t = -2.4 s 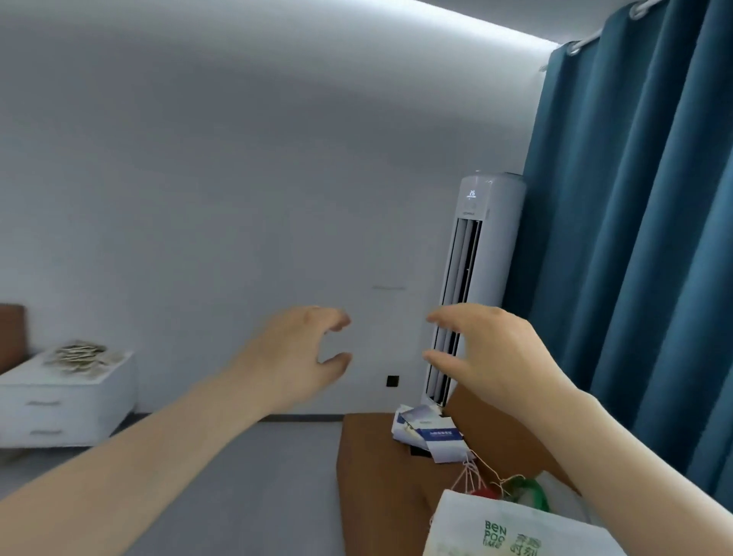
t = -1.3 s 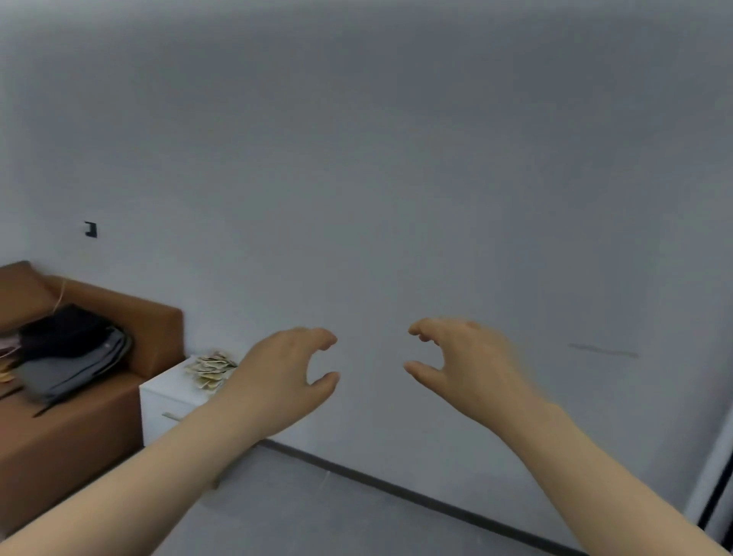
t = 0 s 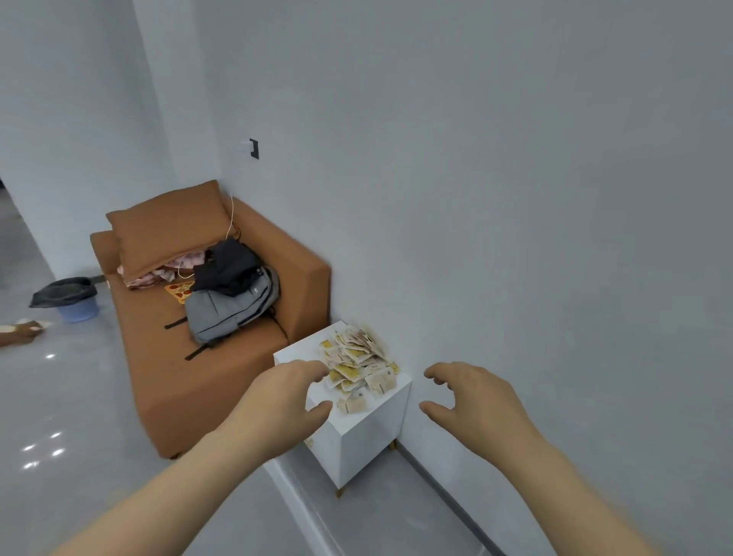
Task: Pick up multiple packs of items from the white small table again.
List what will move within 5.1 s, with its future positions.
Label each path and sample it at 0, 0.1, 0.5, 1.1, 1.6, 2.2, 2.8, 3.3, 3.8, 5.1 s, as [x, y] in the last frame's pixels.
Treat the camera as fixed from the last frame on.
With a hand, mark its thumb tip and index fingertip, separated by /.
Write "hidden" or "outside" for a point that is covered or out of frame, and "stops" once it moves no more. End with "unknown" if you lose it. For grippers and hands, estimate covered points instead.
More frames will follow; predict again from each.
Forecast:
bunch of white and yellow snack packets: hidden hidden hidden [335, 349] [335, 349] [335, 349] [336, 353] [327, 355] [307, 357] [315, 359]
left hand: [334, 394]/[335, 362] [323, 374]/[323, 348] [295, 319]/[298, 307] [321, 311]/[322, 309] [326, 332]/[325, 332] [336, 350]/[329, 343] [337, 355]/[328, 353] [324, 358]/[321, 357] [302, 360]/[298, 357] [307, 365]/[308, 356]
right hand: [422, 394]/[418, 363] [402, 372]/[401, 348] [351, 331]/[359, 322] [367, 321]/[372, 320] [363, 343]/[369, 345] [357, 365]/[363, 366] [361, 373]/[366, 373] [347, 367]/[357, 361] [325, 376]/[346, 357] [341, 362]/[346, 360]

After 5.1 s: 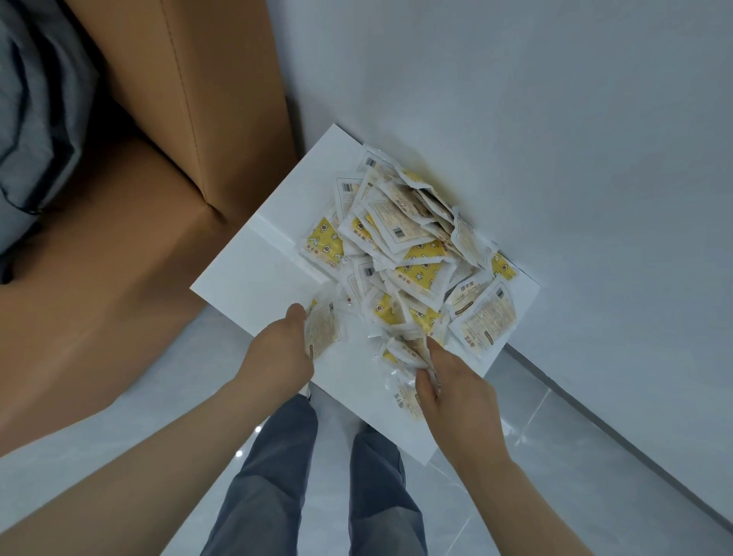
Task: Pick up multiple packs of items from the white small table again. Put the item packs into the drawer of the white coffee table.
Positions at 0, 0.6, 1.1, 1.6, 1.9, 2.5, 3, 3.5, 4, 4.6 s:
bunch of white and yellow snack packets: [321, 327] [340, 328] [339, 340] [508, 348] hidden hidden hidden hidden hidden hidden
bunch of crumpled snack packets: [409, 351] [383, 359] [410, 376] [630, 395] hidden hidden hidden hidden hidden hidden
left hand: [304, 349]/[300, 327] [324, 346]/[319, 335] [322, 360]/[316, 346] [461, 383]/[481, 351] unknown
right hand: [415, 363]/[418, 335] [397, 372]/[397, 348] [420, 388]/[422, 363] [710, 477]/[695, 456] unknown

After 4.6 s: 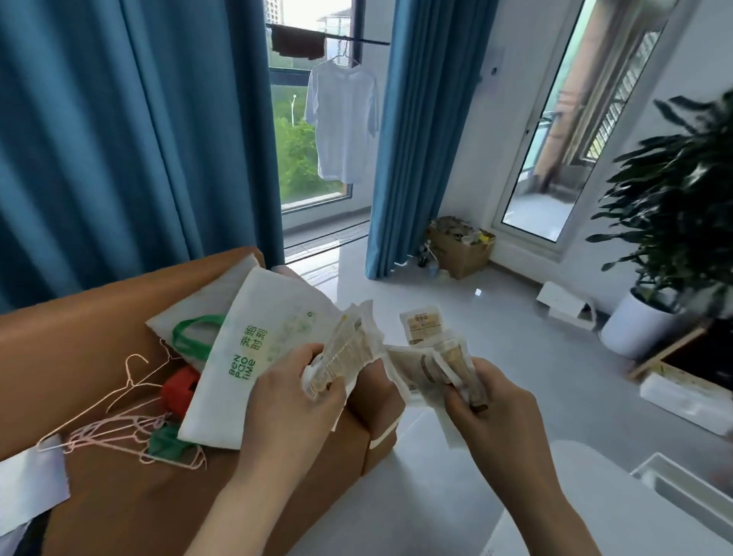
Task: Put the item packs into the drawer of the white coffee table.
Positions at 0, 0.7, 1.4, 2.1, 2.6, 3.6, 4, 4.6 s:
bunch of white and yellow snack packets: [345, 351] [479, 283] [546, 260] [616, 268] [663, 273] outside outside outside
bunch of crumpled snack packets: [435, 365] [531, 323] [574, 305] [636, 305] [684, 320] outside outside outside
left hand: [346, 375]/[345, 363] [471, 292]/[472, 286] [535, 266]/[539, 262] [603, 268]/[607, 266] [649, 272]/[655, 270] outside outside outside
right hand: [449, 389]/[445, 373] [538, 329]/[538, 327] [581, 307]/[581, 305] [642, 307]/[643, 306] [691, 320]/[689, 322] outside outside outside

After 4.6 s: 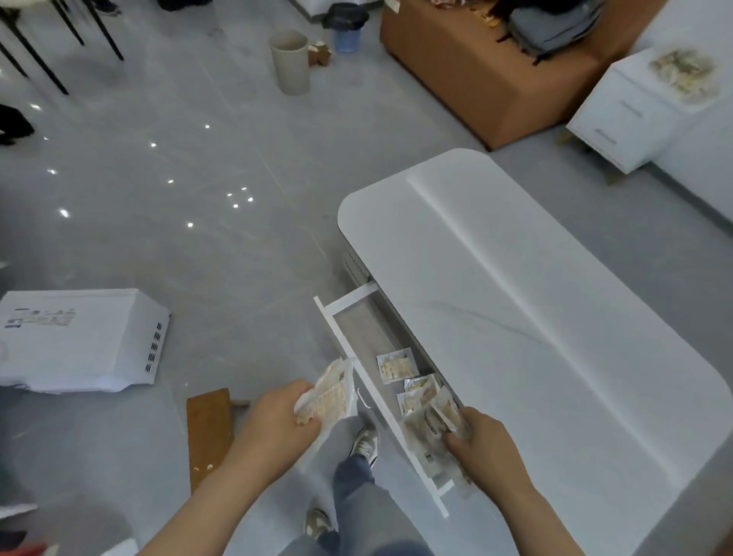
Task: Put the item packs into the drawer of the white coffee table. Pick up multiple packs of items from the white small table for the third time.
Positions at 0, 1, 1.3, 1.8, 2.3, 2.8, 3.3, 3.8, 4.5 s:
bunch of white and yellow snack packets: [329, 397] [355, 312] [358, 310] [366, 310] [360, 313] [358, 308] [374, 300] [374, 300] hidden
bunch of crumpled snack packets: [435, 424] [392, 348] [388, 345] [384, 339] [373, 322] [367, 324] [374, 326] [374, 326] hidden
left hand: [315, 412]/[319, 402] [348, 313]/[347, 310] [355, 310]/[352, 305] [352, 307]/[353, 300] [350, 316]/[351, 307] [348, 314]/[348, 310] [367, 301]/[374, 298] [487, 228]/[503, 219] unknown
right hand: [448, 430]/[451, 432] [398, 351]/[401, 355] [394, 349]/[397, 352] [390, 342]/[392, 344] [379, 323]/[380, 324] [382, 340]/[384, 338] [407, 327]/[409, 321] [542, 279]/[558, 260] unknown

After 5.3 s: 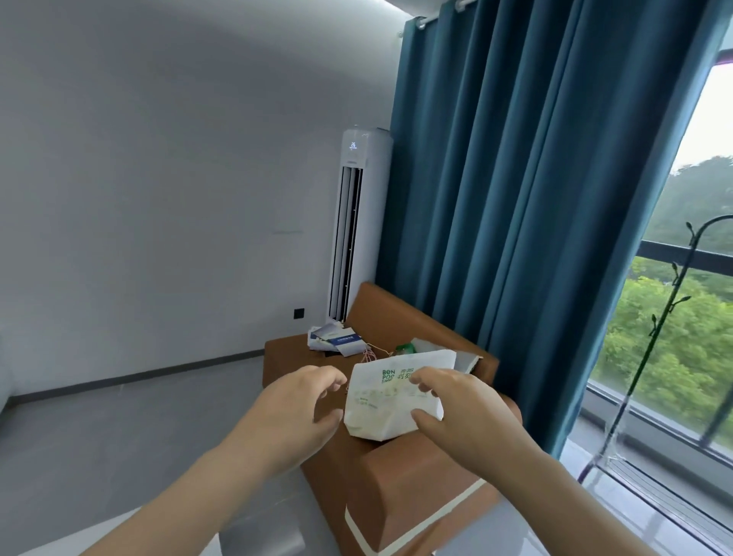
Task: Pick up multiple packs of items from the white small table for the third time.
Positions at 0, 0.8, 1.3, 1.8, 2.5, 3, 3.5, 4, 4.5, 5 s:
left hand: [343, 403]/[353, 375] [348, 295]/[349, 285] [277, 261]/[278, 251] [226, 237]/[226, 230] [136, 227]/[133, 220] [65, 234]/[60, 229] outside outside outside outside
right hand: [410, 402]/[402, 371] [378, 288]/[373, 279] [303, 253]/[299, 243] [248, 230]/[244, 223] [154, 218]/[148, 213] [87, 227]/[79, 222] [13, 237]/[3, 234] outside outside outside

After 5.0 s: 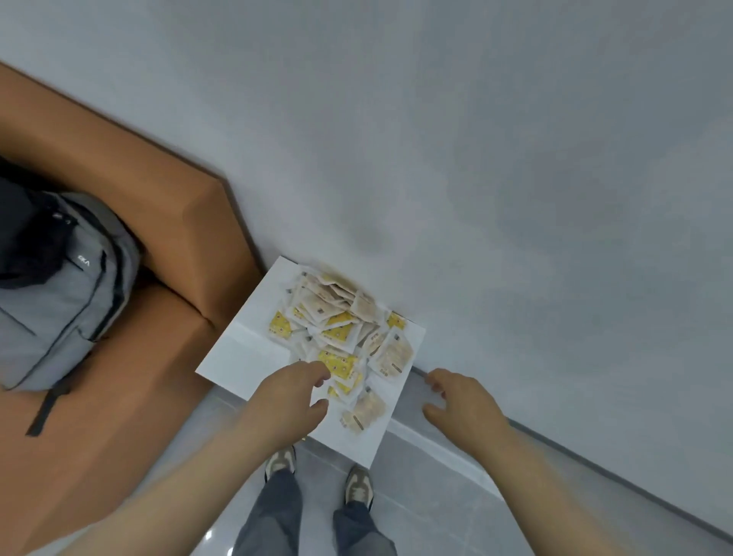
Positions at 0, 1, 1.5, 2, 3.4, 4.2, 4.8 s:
small bunch of snack packets: [338, 365] [345, 362] [348, 373] [326, 392] [297, 391] [304, 367] [360, 329]
stack of yellow-fronted snack packets: [363, 409] [363, 409] [363, 409] [354, 406] [336, 401] [351, 390] [433, 395]
left hand: [329, 391]/[333, 369] [332, 416]/[342, 372] [331, 400]/[342, 366] [317, 406]/[319, 393] [291, 393]/[289, 392] [292, 379]/[287, 384] [340, 351]/[347, 334]
right hand: [427, 403]/[421, 377] [387, 400]/[392, 385] [389, 407]/[393, 393] [364, 412]/[383, 392] [330, 404]/[346, 395] [347, 396]/[352, 389] [420, 423]/[433, 416]

